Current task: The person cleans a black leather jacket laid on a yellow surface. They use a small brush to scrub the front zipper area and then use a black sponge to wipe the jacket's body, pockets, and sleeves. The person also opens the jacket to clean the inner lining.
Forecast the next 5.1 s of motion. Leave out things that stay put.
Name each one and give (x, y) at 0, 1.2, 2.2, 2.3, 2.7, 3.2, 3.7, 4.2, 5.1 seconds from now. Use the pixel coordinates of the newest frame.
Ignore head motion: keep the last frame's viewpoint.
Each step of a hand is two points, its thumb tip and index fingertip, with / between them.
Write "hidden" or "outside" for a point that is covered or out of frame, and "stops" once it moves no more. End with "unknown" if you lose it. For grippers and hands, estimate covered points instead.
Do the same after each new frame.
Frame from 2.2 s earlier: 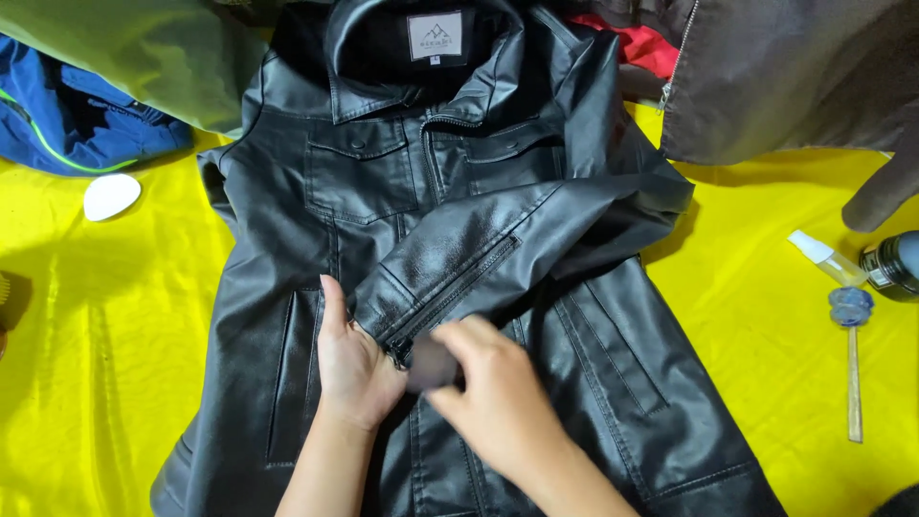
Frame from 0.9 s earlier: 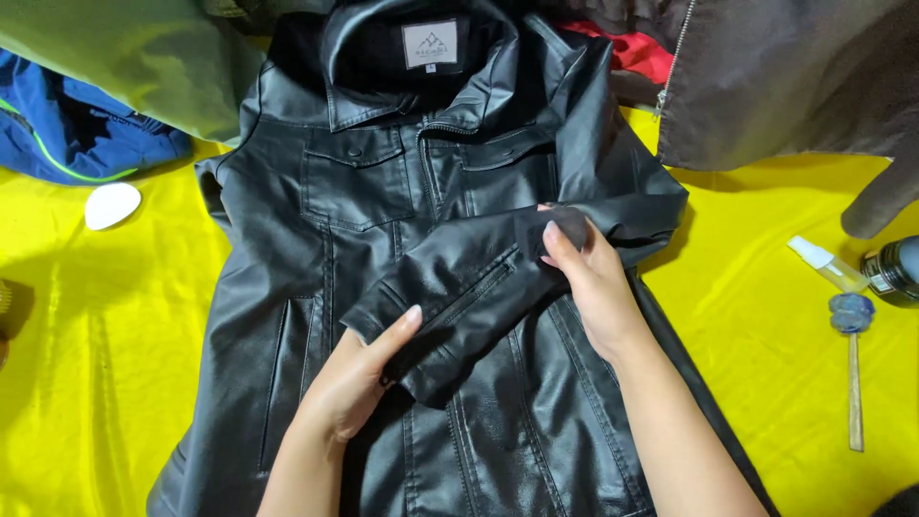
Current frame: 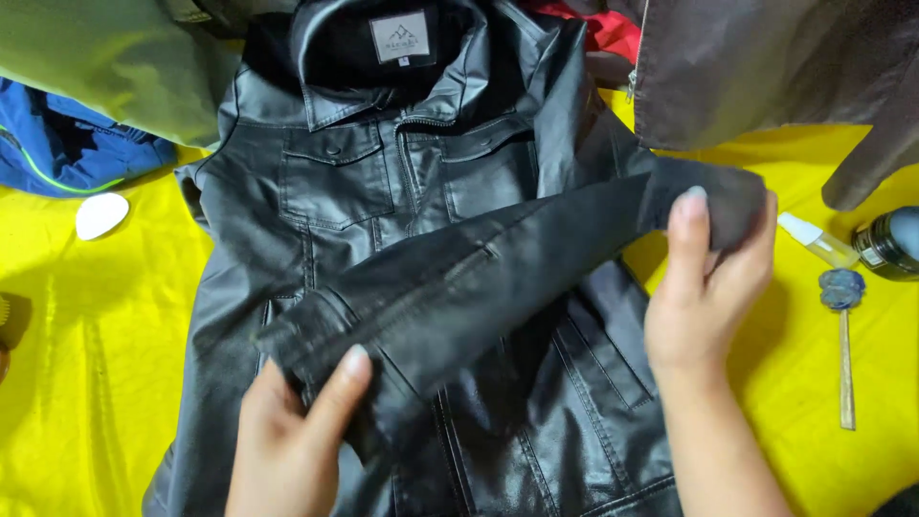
small dark sponge: (704, 203) (553, 236) (404, 336) (382, 353) (359, 371) (345, 381) (403, 344) (410, 332) (455, 306)
left hand: (367, 358)/(355, 315) (376, 365)/(365, 310) (333, 339)/(357, 315) (330, 337)/(355, 317) (325, 336)/(357, 316) (321, 335)/(360, 322) (365, 353)/(368, 309) (376, 361)/(370, 310) (376, 360)/(372, 308)
right hand: (662, 204)/(685, 198) (540, 240)/(551, 219) (400, 354)/(418, 323) (388, 374)/(395, 340) (373, 388)/(371, 350) (351, 403)/(365, 363) (400, 356)/(424, 324) (402, 354)/(422, 323) (450, 320)/(477, 295)

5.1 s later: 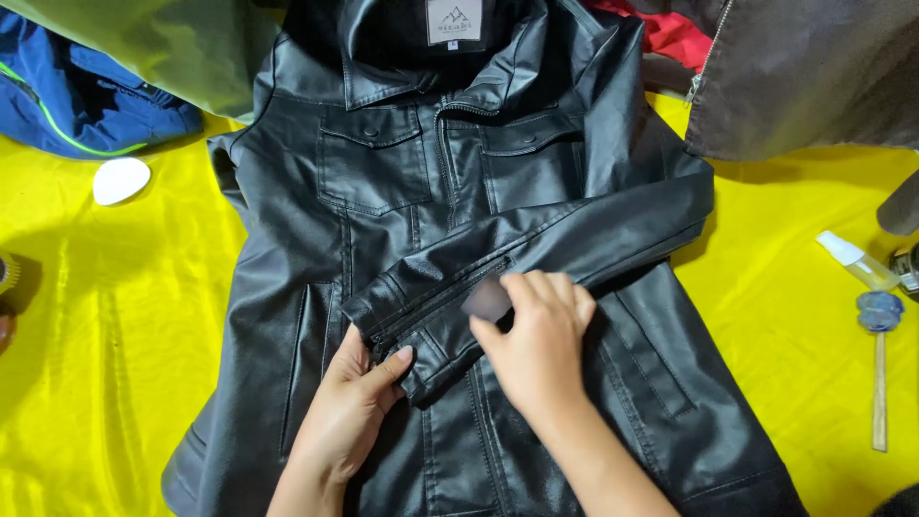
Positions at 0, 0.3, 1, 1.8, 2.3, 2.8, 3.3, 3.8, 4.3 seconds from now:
small dark sponge: (488, 299) (547, 267) (570, 232) (522, 264) (521, 263) (525, 265) (521, 271) (516, 265) (522, 259)
left hand: (411, 348)/(405, 294) (414, 349)/(406, 302) (508, 304)/(494, 239) stops
right hand: (482, 312)/(512, 289) (529, 274)/(562, 260) (547, 235)/(573, 217) (525, 278)/(524, 239) (518, 282)/(522, 240) (521, 285)/(523, 244) (518, 293)/(522, 256) (519, 282)/(527, 242) (518, 278)/(524, 234)

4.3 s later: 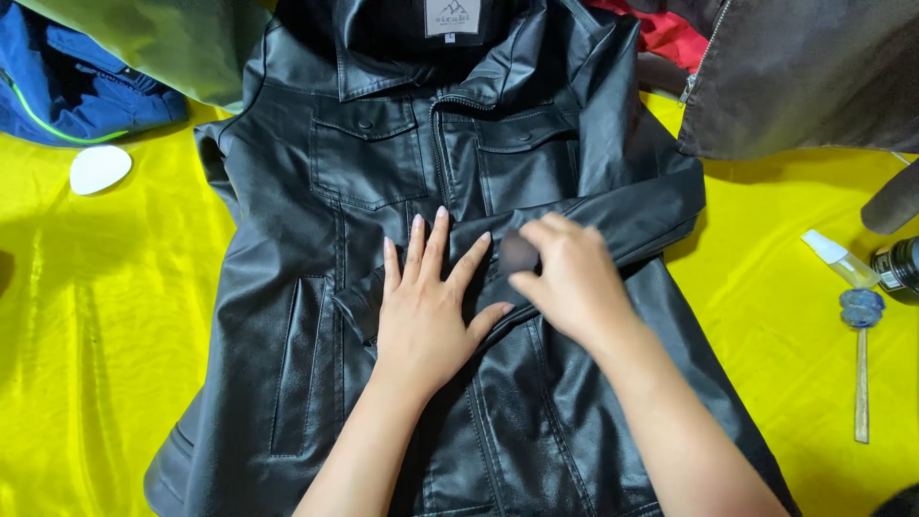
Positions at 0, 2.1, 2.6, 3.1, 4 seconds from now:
small dark sponge: (518, 254) hidden (538, 264) (520, 271) (518, 275)
left hand: (507, 306)/(487, 234) (507, 309)/(490, 239) (512, 327)/(475, 246) (512, 323)/(475, 246) (507, 320)/(473, 241)
right hand: (514, 273)/(520, 229) (893, 215)/outside (517, 273)/(534, 255) (500, 298)/(519, 269) (506, 297)/(517, 260)

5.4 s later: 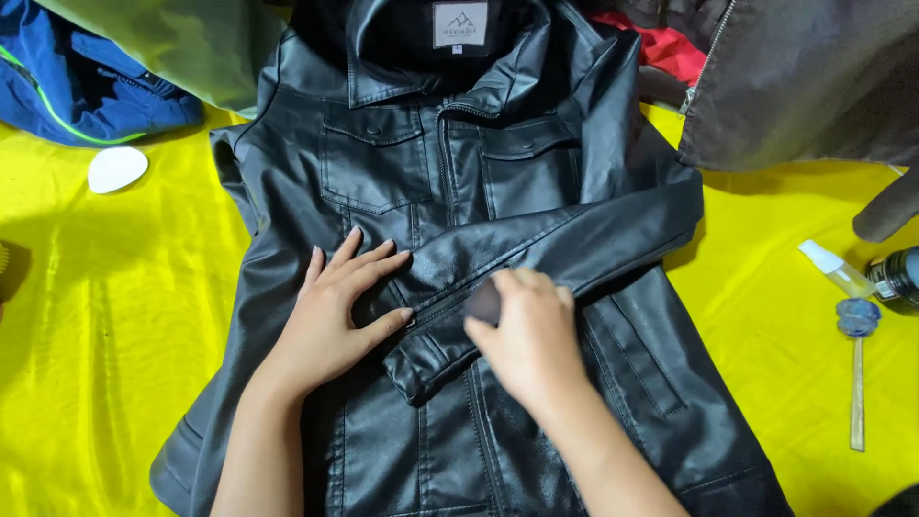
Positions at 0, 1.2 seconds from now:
small dark sponge: (485, 303) (513, 276)
right hand: (467, 315)/(493, 296) (500, 296)/(530, 272)

